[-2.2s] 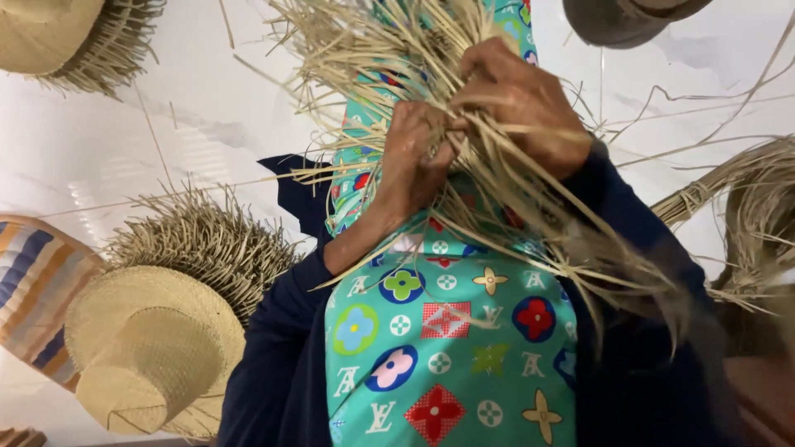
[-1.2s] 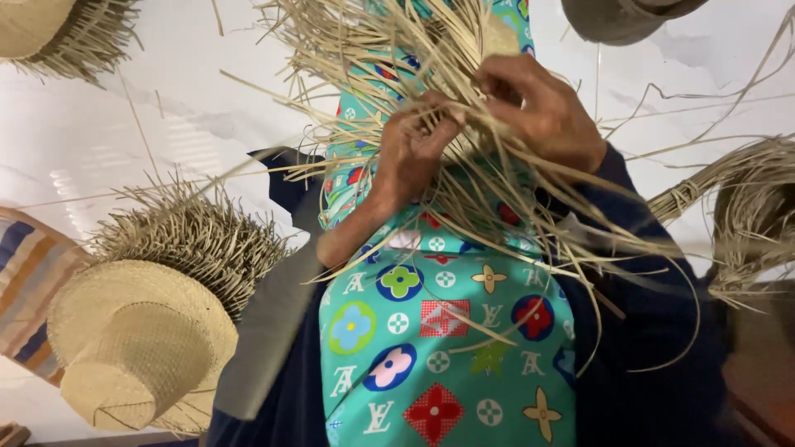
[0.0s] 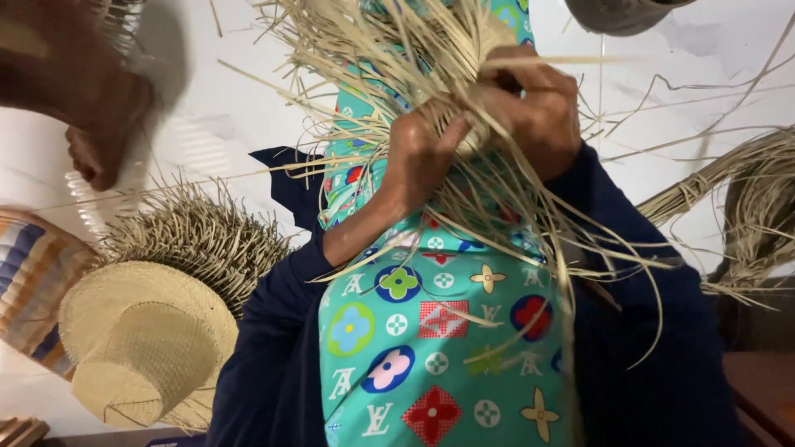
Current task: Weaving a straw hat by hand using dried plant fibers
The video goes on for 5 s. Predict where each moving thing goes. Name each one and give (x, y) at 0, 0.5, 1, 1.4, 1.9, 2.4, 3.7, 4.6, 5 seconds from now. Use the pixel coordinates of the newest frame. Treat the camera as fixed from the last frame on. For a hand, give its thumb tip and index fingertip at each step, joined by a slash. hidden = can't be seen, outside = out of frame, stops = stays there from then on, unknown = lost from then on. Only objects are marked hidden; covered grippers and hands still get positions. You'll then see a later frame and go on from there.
left hand: (463, 117)/(464, 103) (458, 105)/(458, 114) (454, 110)/(464, 110) (471, 113)/(468, 109) (467, 105)/(470, 106) (472, 108)/(470, 121) (467, 98)/(461, 120) (470, 105)/(475, 92) (469, 105)/(467, 124)
right hand: (466, 95)/(469, 92) (478, 125)/(476, 121) (461, 77)/(467, 66) (465, 102)/(480, 79) (489, 114)/(485, 123) (472, 95)/(479, 105) (492, 93)/(461, 84) (490, 97)/(469, 83) (467, 89)/(474, 89)

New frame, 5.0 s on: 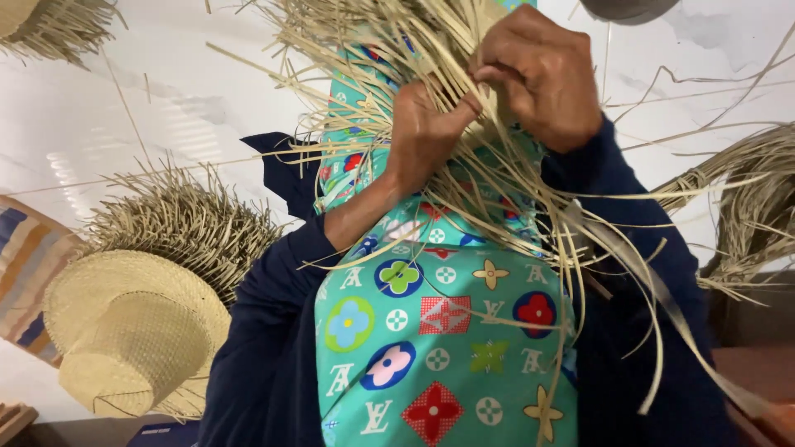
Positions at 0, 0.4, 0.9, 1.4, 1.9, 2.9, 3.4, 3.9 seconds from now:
left hand: (476, 92)/(473, 113) (462, 81)/(455, 105) (430, 42)/(435, 39) (459, 78)/(444, 101) (447, 50)/(425, 101) (482, 56)/(480, 55) (478, 63)/(474, 51) (470, 69)/(469, 73)
right hand: (474, 75)/(482, 76) (493, 103)/(489, 100) (480, 180)/(481, 182) (475, 175)/(459, 186) (571, 187)/(564, 196) (510, 103)/(501, 73) (511, 92)/(496, 65) (491, 84)/(483, 69)

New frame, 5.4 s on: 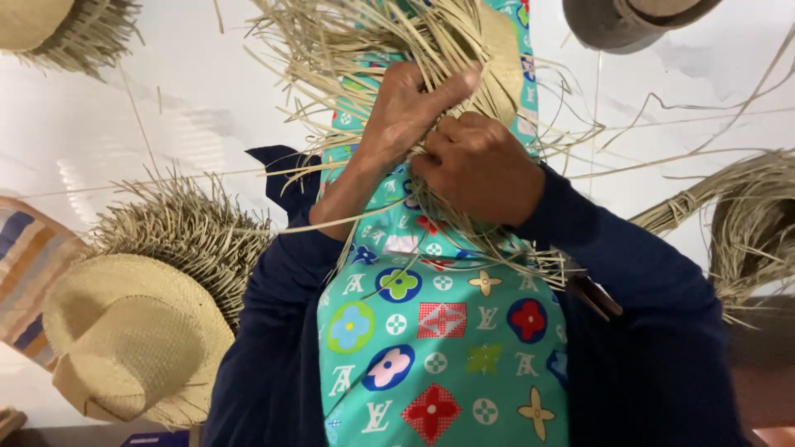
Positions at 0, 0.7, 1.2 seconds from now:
left hand: (467, 78)/(468, 85) (468, 87)/(465, 80) (469, 74)/(450, 87)
right hand: (431, 162)/(436, 162) (410, 186)/(411, 181) (406, 192)/(405, 184)

